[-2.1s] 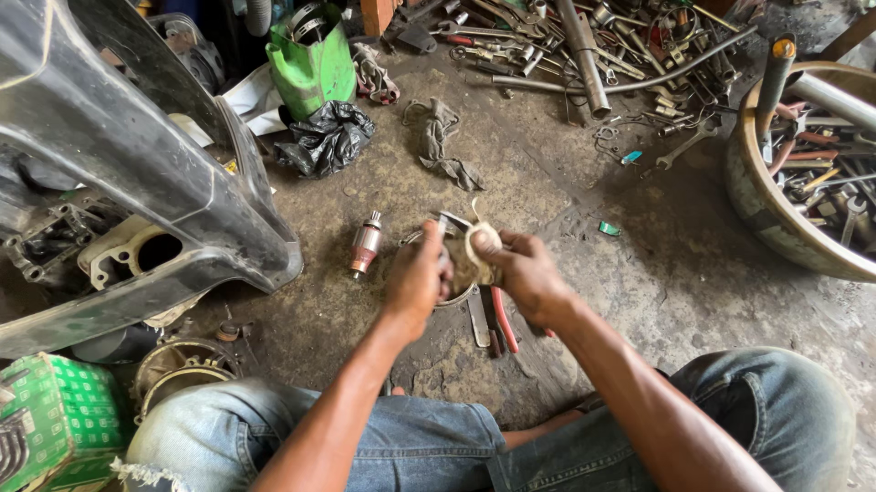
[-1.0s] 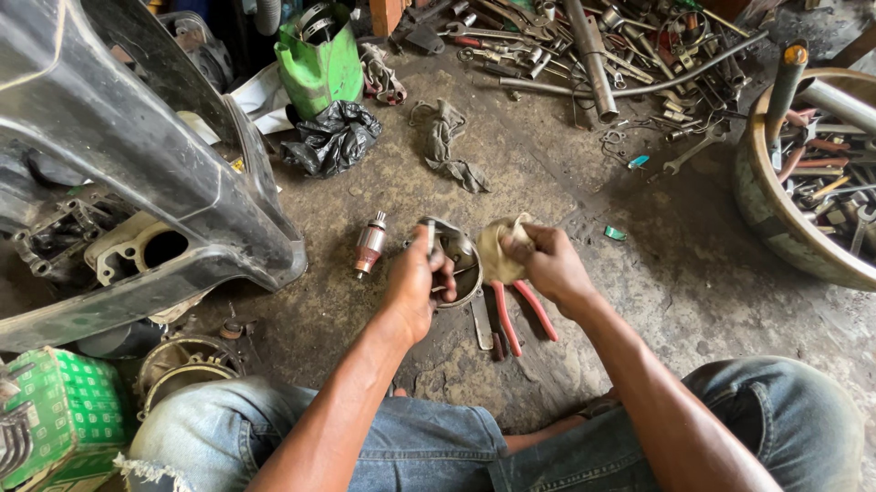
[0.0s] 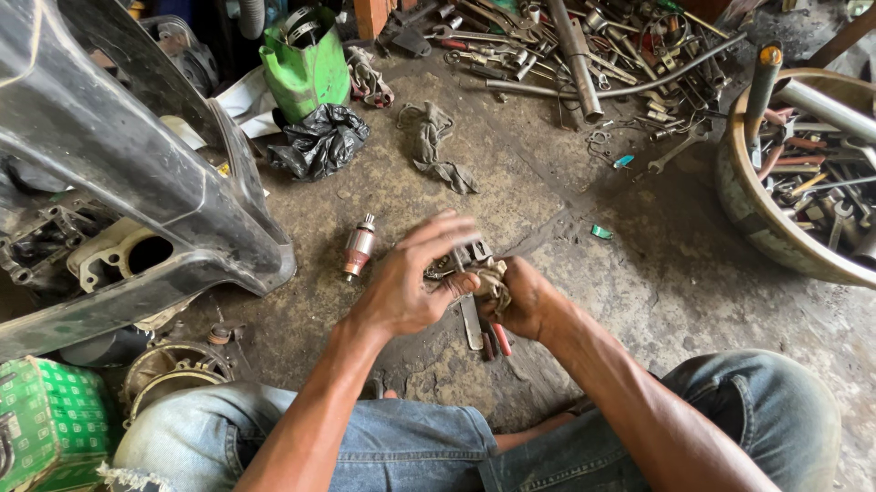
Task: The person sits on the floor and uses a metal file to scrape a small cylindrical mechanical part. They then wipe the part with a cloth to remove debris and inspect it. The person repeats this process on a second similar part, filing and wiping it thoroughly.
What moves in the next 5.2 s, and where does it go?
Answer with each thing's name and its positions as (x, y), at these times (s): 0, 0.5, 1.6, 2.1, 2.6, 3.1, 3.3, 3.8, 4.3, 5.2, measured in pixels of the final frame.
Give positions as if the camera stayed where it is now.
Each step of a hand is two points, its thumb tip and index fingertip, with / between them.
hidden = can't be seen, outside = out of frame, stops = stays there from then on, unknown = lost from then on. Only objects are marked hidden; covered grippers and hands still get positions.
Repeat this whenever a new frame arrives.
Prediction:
small metal shaft with lever arm: (465, 262) (404, 266) (415, 271) (428, 272) (440, 266) (440, 266) (439, 267) (433, 265) (429, 265) (427, 258)
stained cream cloth: (491, 284) (532, 271) (554, 291) stops
flat metal file blade: (471, 323) (471, 323) (506, 219) (490, 242) (485, 240) (484, 235) (481, 235) (481, 236) (476, 245) (491, 242)
left hand: (475, 275)/(476, 240) (392, 212)/(401, 252) (425, 221)/(438, 227) (425, 228)/(436, 248) (443, 242)/(456, 257) (445, 240)/(457, 258) (448, 240)/(461, 257) (436, 233)/(443, 250) (438, 231)/(442, 243) (428, 217)/(427, 219)
right hand: (489, 266)/(479, 271) (552, 287)/(553, 276) (502, 258)/(503, 243) (472, 256)/(470, 261) (468, 271)/(463, 274) (465, 268)/(469, 273) (465, 264)/(477, 272) (471, 265)/(463, 265) (461, 262)/(460, 272) (475, 259)/(476, 266)

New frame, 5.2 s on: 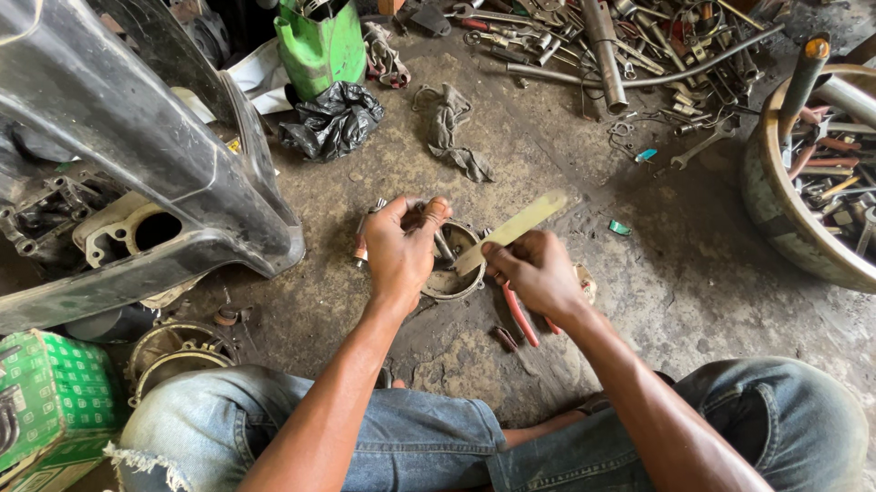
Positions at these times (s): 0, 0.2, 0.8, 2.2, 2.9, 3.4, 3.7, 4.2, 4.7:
small metal shaft with lever arm: (442, 246) (446, 248) (462, 234) hidden (435, 226) (449, 237) stops
flat metal file blade: (511, 232) (507, 228) (524, 217) (605, 190) (518, 224) (505, 225) (504, 226) (497, 251) (503, 244)
left hand: (445, 203)/(444, 206) (441, 203)/(446, 208) (457, 233)/(458, 207) (524, 309)/(546, 300) (444, 216)/(455, 220) (450, 229)/(465, 227) (443, 227)/(463, 224) stops
right hand: (491, 249)/(491, 257) (490, 254)/(492, 254) (506, 237)/(508, 239) (578, 193)/(572, 203) (498, 238)/(493, 247) (478, 247)/(474, 252) (477, 249)/(477, 254) (464, 263)/(463, 253) (474, 263)/(470, 251)

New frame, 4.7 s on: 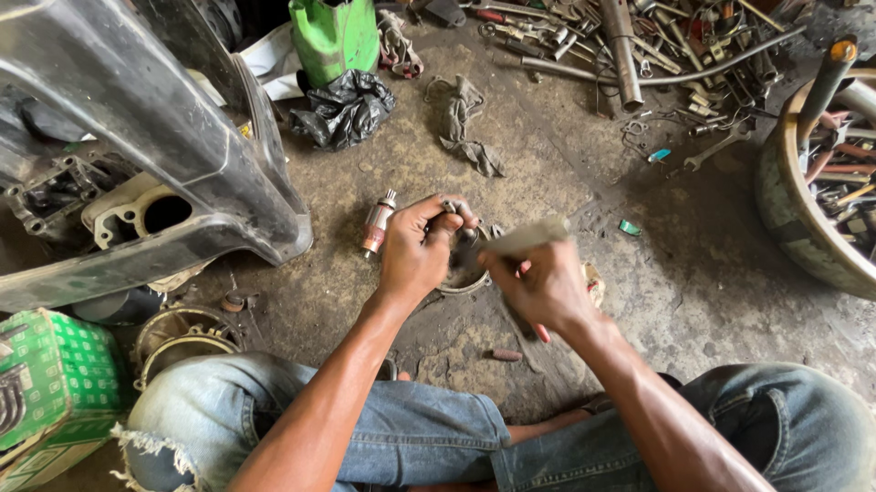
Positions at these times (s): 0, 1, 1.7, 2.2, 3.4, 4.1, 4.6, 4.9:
flat metal file blade: (517, 242) (512, 246) (509, 250) (506, 249) (512, 243) (527, 237) (564, 212) (517, 228)
left hand: (455, 220)/(472, 217) (447, 217)/(465, 214) (454, 214)/(468, 215) (451, 216)/(467, 219) (455, 220)/(474, 220) (452, 221)/(464, 209) (460, 218)/(457, 206) (474, 230)/(468, 215)
right hand: (487, 260)/(483, 248) (483, 260)/(476, 245) (483, 260)/(478, 248) (486, 259)/(479, 247) (480, 262)/(479, 249) (512, 253)/(503, 244) (530, 229)/(527, 231) (492, 243)/(489, 250)

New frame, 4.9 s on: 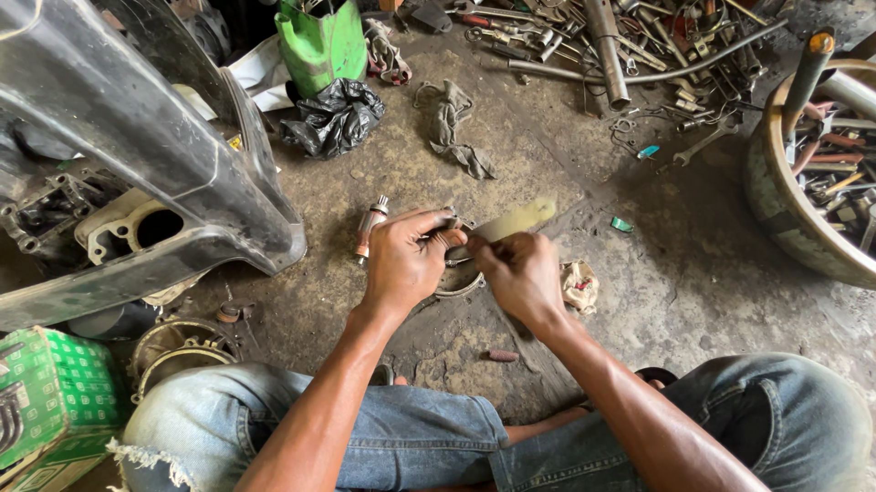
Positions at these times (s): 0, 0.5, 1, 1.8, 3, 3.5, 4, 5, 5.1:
small metal shaft with lever arm: (449, 238) (437, 243) (438, 254) (402, 275) (421, 273) (423, 276) (424, 276) (422, 269) (419, 267)
flat metal file blade: (504, 228) (541, 208) (547, 207) (518, 226) (523, 224) (515, 228) (513, 227) (512, 226) (498, 236)
left hand: (460, 231)/(454, 217) (436, 212)/(432, 206) (420, 237)/(429, 228) (364, 211)/(380, 234) (371, 212)/(366, 233) (376, 230)/(372, 242) stops
right hand: (480, 244)/(478, 251) (514, 221)/(509, 223) (518, 221)/(513, 228) (499, 240)/(491, 249) (502, 244)/(495, 243) (488, 250)/(482, 247) (481, 258)/(480, 249) (482, 257)/(477, 251) (487, 245)/(479, 239)

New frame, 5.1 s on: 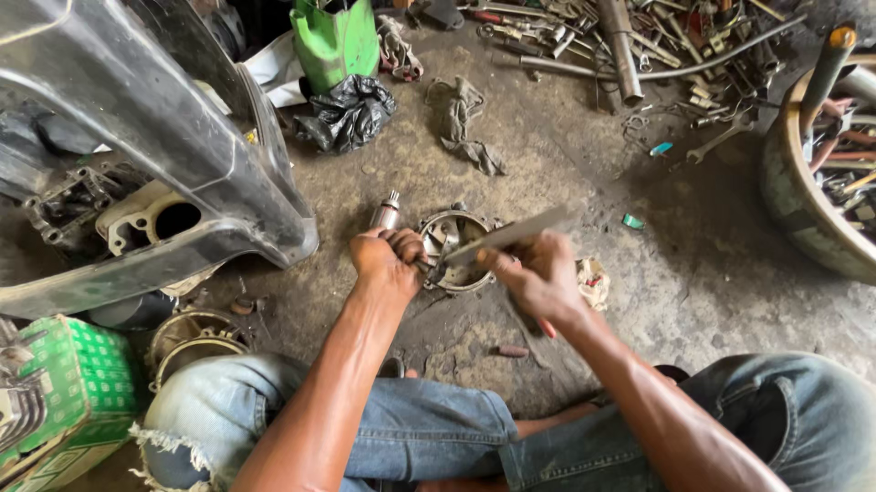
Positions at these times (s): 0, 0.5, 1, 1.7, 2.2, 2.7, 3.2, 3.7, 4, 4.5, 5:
flat metal file blade: (511, 234) (518, 233) (516, 235) (529, 223) (530, 228) (534, 230) (528, 231) (520, 241) (517, 236) (534, 230) (520, 242)
right hand: (500, 243)/(491, 237) (496, 253)/(491, 242) (505, 246)/(494, 234) (495, 240)/(490, 232) (501, 248)/(495, 246) (497, 246)/(494, 241) (495, 256)/(489, 250) (492, 261)/(487, 255) (484, 266)/(479, 259) (499, 259)/(490, 254) (495, 266)/(487, 258)

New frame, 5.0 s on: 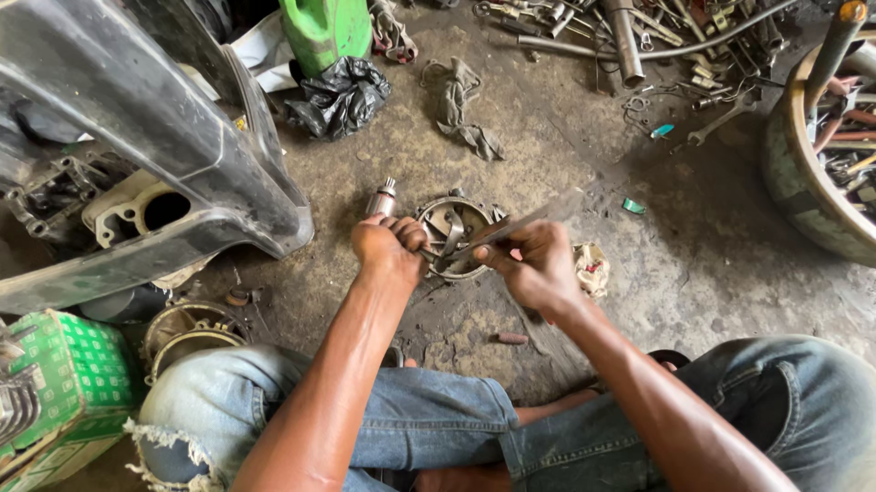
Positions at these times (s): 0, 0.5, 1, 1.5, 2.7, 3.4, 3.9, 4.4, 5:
small metal shaft with lever arm: (438, 251) (437, 255) (437, 249) (439, 253) (502, 274) (460, 234) (452, 230) stops
flat metal file blade: (517, 227) (543, 215) (527, 221) (524, 202) (541, 200) (538, 187) (530, 196) (524, 206) (534, 196)
left hand: (386, 216)/(387, 225) (386, 215)/(386, 226) (382, 218)/(386, 221) (389, 211)/(394, 228) (465, 272)/(481, 259) (447, 253)/(450, 263) (444, 232)/(445, 253) (438, 236)/(443, 236) (435, 235)/(441, 253)
right hand: (492, 252)/(483, 244) (495, 237)/(488, 236) (488, 239)/(476, 235) (500, 223)/(493, 225) (521, 222)/(521, 226) (505, 219)/(498, 216) (502, 229)/(494, 223) (503, 230)/(495, 226) (509, 216)/(499, 212)

